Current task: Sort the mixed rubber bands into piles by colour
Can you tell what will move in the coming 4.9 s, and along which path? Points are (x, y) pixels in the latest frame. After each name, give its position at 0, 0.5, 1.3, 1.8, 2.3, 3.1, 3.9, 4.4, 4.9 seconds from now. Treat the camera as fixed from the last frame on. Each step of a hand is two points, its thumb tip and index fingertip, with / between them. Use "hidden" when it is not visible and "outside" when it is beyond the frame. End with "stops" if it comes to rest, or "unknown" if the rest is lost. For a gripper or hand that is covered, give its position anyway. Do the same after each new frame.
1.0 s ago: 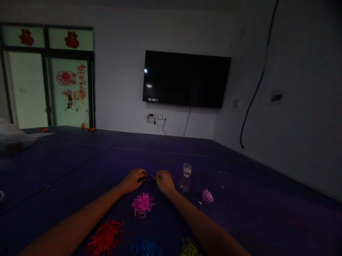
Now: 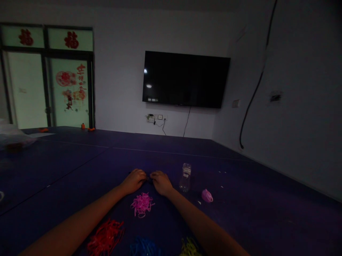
pile of black rubber bands: (149, 180) (149, 180) (149, 180) (149, 180) (149, 180) (149, 180) (141, 176) (145, 175) (147, 177)
pink rubber band: hidden hidden (148, 179) (147, 179) (145, 184) (142, 195) hidden hidden hidden
left hand: (144, 181)/(148, 182) (143, 180)/(149, 181) (143, 174)/(145, 174) (141, 180)/(150, 182) (142, 181)/(149, 186) (140, 198)/(145, 195) (133, 169)/(134, 169) (142, 177)/(140, 169) (138, 168)/(135, 178)
right hand: (154, 180)/(148, 179) (154, 181)/(148, 180) (156, 179)/(150, 178) (156, 181)/(151, 182) (156, 180)/(149, 180) (154, 180)/(151, 184) (157, 177)/(150, 176) (161, 175)/(158, 168) (164, 172)/(160, 168)

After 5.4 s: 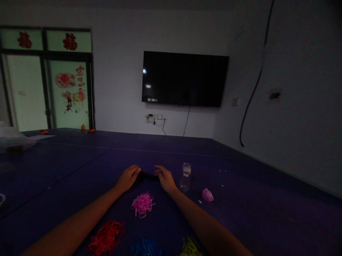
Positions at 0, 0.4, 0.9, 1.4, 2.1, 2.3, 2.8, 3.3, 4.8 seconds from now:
left hand: (140, 169)/(141, 174) (138, 171)/(139, 169) (141, 173)/(140, 168) (138, 167)/(139, 169) (134, 162)/(137, 167) (133, 162)/(137, 167) (131, 161)/(136, 166) (134, 163)/(137, 168) (137, 165)/(139, 171)
right hand: (159, 172)/(154, 167) (160, 177)/(156, 168) (155, 177)/(154, 169) (153, 176)/(151, 169) (150, 179)/(149, 170) (141, 183)/(141, 172) (141, 179)/(136, 175) (154, 178)/(151, 172) (163, 194)/(161, 184)

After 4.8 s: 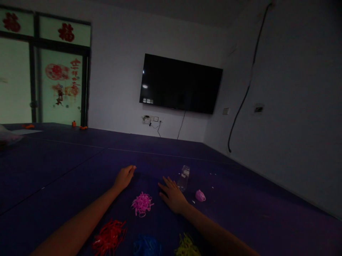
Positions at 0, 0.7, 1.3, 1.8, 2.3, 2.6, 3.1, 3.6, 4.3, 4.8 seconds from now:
clear plastic bottle: (184, 178) (184, 178) (184, 178) (184, 178) (198, 186) (206, 181) (211, 184) stops
right hand: (160, 195)/(157, 185) (159, 200)/(156, 187) (165, 197)/(164, 186) (192, 182)/(190, 175) (202, 190)/(199, 186) (208, 176)/(208, 167) (209, 177)/(205, 164) (209, 179)/(204, 165) (166, 203)/(161, 189) (165, 204)/(162, 191)

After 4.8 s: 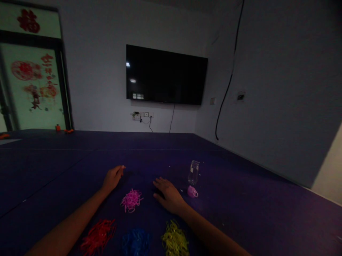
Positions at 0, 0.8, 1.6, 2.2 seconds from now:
left hand: (123, 167)/(126, 171) (102, 205)/(110, 192) (105, 198)/(93, 213) (106, 198)/(94, 213)
right hand: (154, 197)/(152, 185) (192, 213)/(185, 202) (195, 205)/(198, 226) (194, 205)/(200, 227)

